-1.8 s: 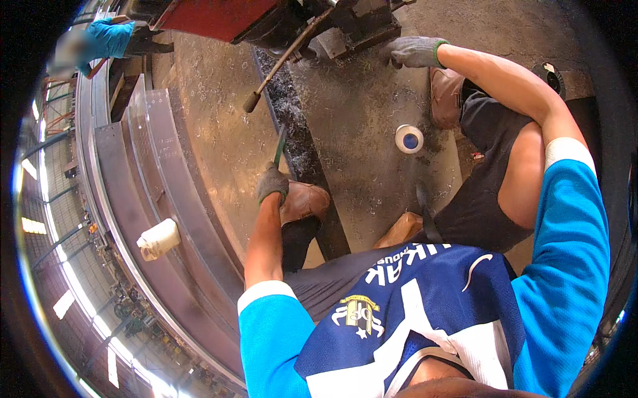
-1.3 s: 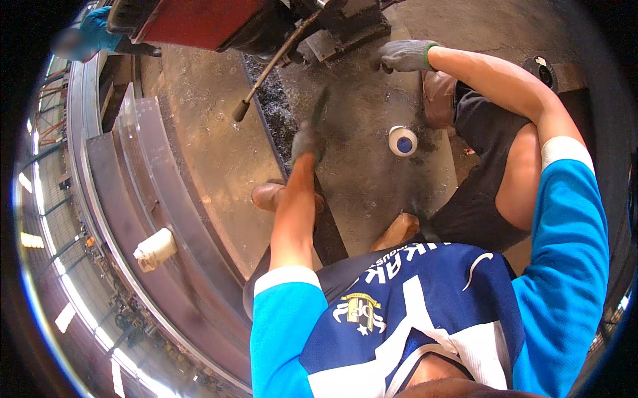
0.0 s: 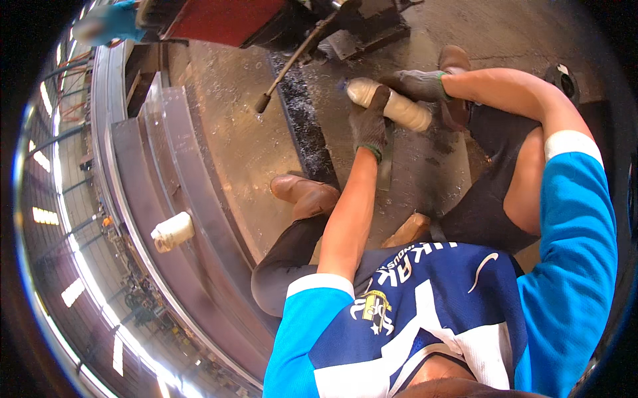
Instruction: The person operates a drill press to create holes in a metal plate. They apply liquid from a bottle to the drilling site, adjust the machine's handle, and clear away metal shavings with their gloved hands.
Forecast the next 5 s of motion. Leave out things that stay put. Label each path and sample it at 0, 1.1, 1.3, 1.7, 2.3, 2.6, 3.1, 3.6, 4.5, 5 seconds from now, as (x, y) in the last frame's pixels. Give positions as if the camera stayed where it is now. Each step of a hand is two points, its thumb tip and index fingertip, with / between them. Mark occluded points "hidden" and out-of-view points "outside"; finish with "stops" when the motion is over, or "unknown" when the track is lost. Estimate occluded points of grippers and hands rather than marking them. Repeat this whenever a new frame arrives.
plastic bottle with blue cap: (389, 104) (404, 96) (405, 96) (395, 90) (407, 95) stops
drill press spoked feed handle: (297, 54) (314, 45) (315, 45) (316, 48) (316, 46) (317, 46) (318, 46) (320, 46) (320, 47) (323, 39)
left hand: (389, 94)/(374, 90) (292, 96)/(284, 86) (293, 96)/(283, 83) (294, 98)/(285, 82) (294, 97)/(286, 83) (295, 97)/(288, 83) (297, 97)/(291, 84) stops
right hand: (390, 100)/(384, 96) (407, 99)/(407, 83) (406, 100)/(406, 87) (397, 88)/(394, 91) (408, 94)/(411, 87) (406, 90)/(409, 79) (410, 96)/(409, 85) (410, 91)/(411, 89) (408, 92)/(409, 84) (412, 93)/(411, 89)

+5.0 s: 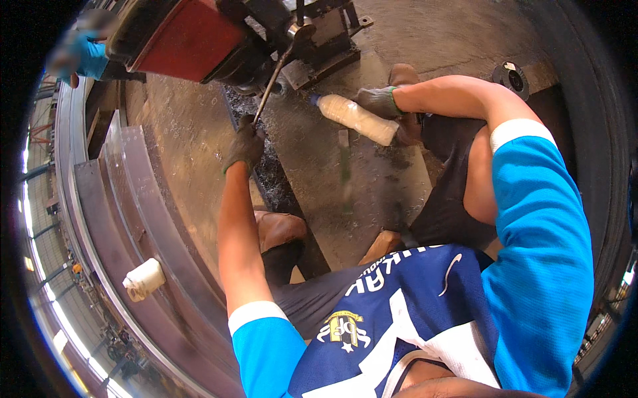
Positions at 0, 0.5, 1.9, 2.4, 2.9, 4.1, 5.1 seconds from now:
drill press spoked feed handle: (276, 74) (277, 75) (281, 76) (282, 78) (282, 77) (285, 77) (289, 75)
left hand: (258, 130)/(252, 118) (260, 129)/(251, 117) (265, 128)/(258, 118) (268, 128)/(260, 119) (268, 127)/(260, 117) (271, 127)/(264, 117) (276, 125)/(269, 117)

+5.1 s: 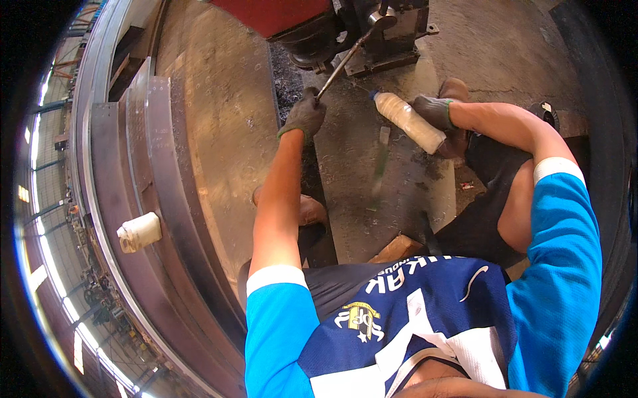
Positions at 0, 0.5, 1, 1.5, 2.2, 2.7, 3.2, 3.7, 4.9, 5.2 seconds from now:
drill press spoked feed handle: (346, 60) (347, 59) (351, 58) (354, 58) (355, 57) (357, 58) (358, 58) (359, 58) (369, 57) (369, 58)
left hand: (322, 105)/(315, 96) (322, 106)/(314, 94) (324, 106)/(317, 94) (328, 104)/(319, 90) (326, 105)/(321, 95) (331, 105)/(324, 91) (330, 103)/(325, 93) (334, 103)/(328, 92) (339, 93)/(340, 95) (335, 95)/(331, 85)
right hand: (408, 121)/(410, 120) (409, 119)/(410, 117) (404, 106)/(395, 109) (398, 106)/(403, 120) (409, 108)/(404, 115) (412, 102)/(403, 110) (411, 116)/(408, 119) (412, 97)/(404, 110) (409, 100)/(397, 106) (405, 99)/(397, 110)

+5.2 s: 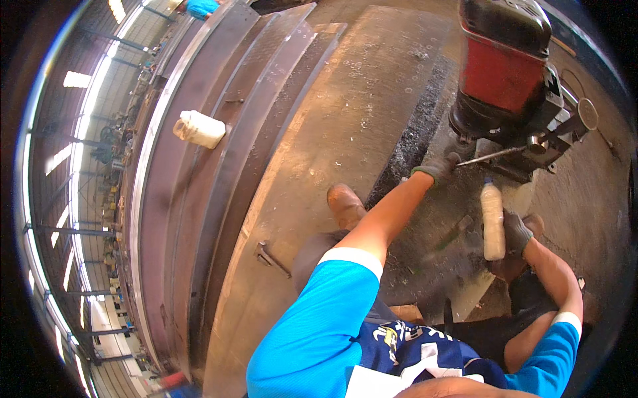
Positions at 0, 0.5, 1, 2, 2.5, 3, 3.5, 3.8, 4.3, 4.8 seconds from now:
left hand: (452, 163)/(454, 153) (452, 172)/(454, 160) (455, 174)/(455, 162) (456, 175)/(455, 164) (456, 175)/(453, 166) (458, 176)/(454, 167) (458, 177)/(456, 167) stops
right hand: (499, 207)/(487, 210) (500, 215)/(489, 218) (505, 209)/(491, 208) (495, 216)/(488, 216) (496, 219)/(488, 222) (494, 221)/(486, 222) (500, 210)/(488, 213) (506, 213)/(494, 218) (503, 214)/(490, 212) (501, 217)/(488, 213)

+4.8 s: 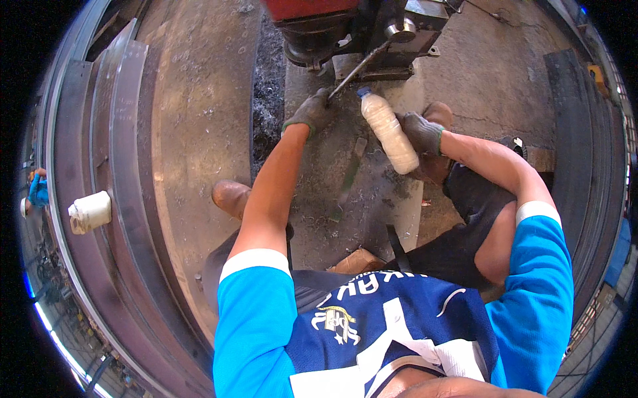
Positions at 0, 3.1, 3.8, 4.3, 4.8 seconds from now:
plastic bottle with blue cap: (389, 132) hidden hidden (375, 194) (375, 194)
drill press spoked feed handle: (359, 68) (424, 34) hidden hidden (325, 77)
left hand: (334, 105)/(327, 95) (576, 71)/(558, 32) (539, 8)/outside (325, 180)/(309, 176) (333, 197)/(320, 193)
right hand: (396, 122)/(380, 124) (469, 50)/(471, 45) (488, 50)/(489, 48) (486, 59)/(487, 59) (461, 65)/(463, 69)

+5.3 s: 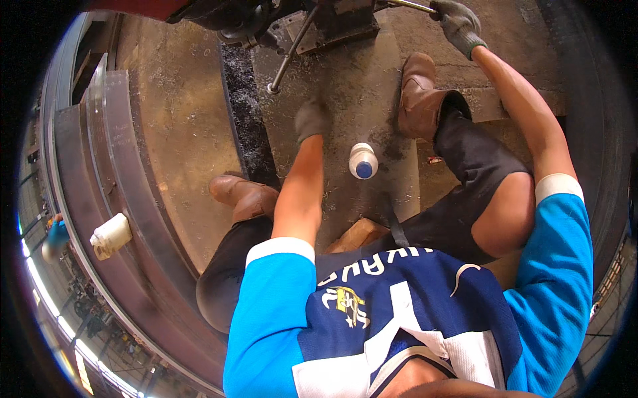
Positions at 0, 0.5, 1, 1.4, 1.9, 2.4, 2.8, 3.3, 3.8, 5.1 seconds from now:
flat greenish metal strip: (324, 88) (298, 89) (251, 82) (282, 77) (283, 69) (282, 67) (273, 76) (278, 75) hidden (295, 132)
drill press spoked feed handle: (399, 3) outside outside outside outside outside outside outside stops
left hand: (318, 111)/(316, 105) (295, 113)/(296, 105) (266, 88)/(265, 90) (296, 94)/(291, 94) (298, 90)/(291, 86) (299, 90)/(294, 87) (296, 93)/(289, 90) (297, 91)/(293, 86) (264, 115)/(270, 101) unknown
right hand: (435, 13)/(435, 13) (433, 20)/(429, 23) (433, 23)/(430, 22) (432, 21)/(427, 20) (431, 22)/(424, 19) (431, 21)/(425, 20) (433, 20)/(428, 21) (434, 21)/(432, 24) (434, 23)/(433, 27) (490, 33)/(485, 30)

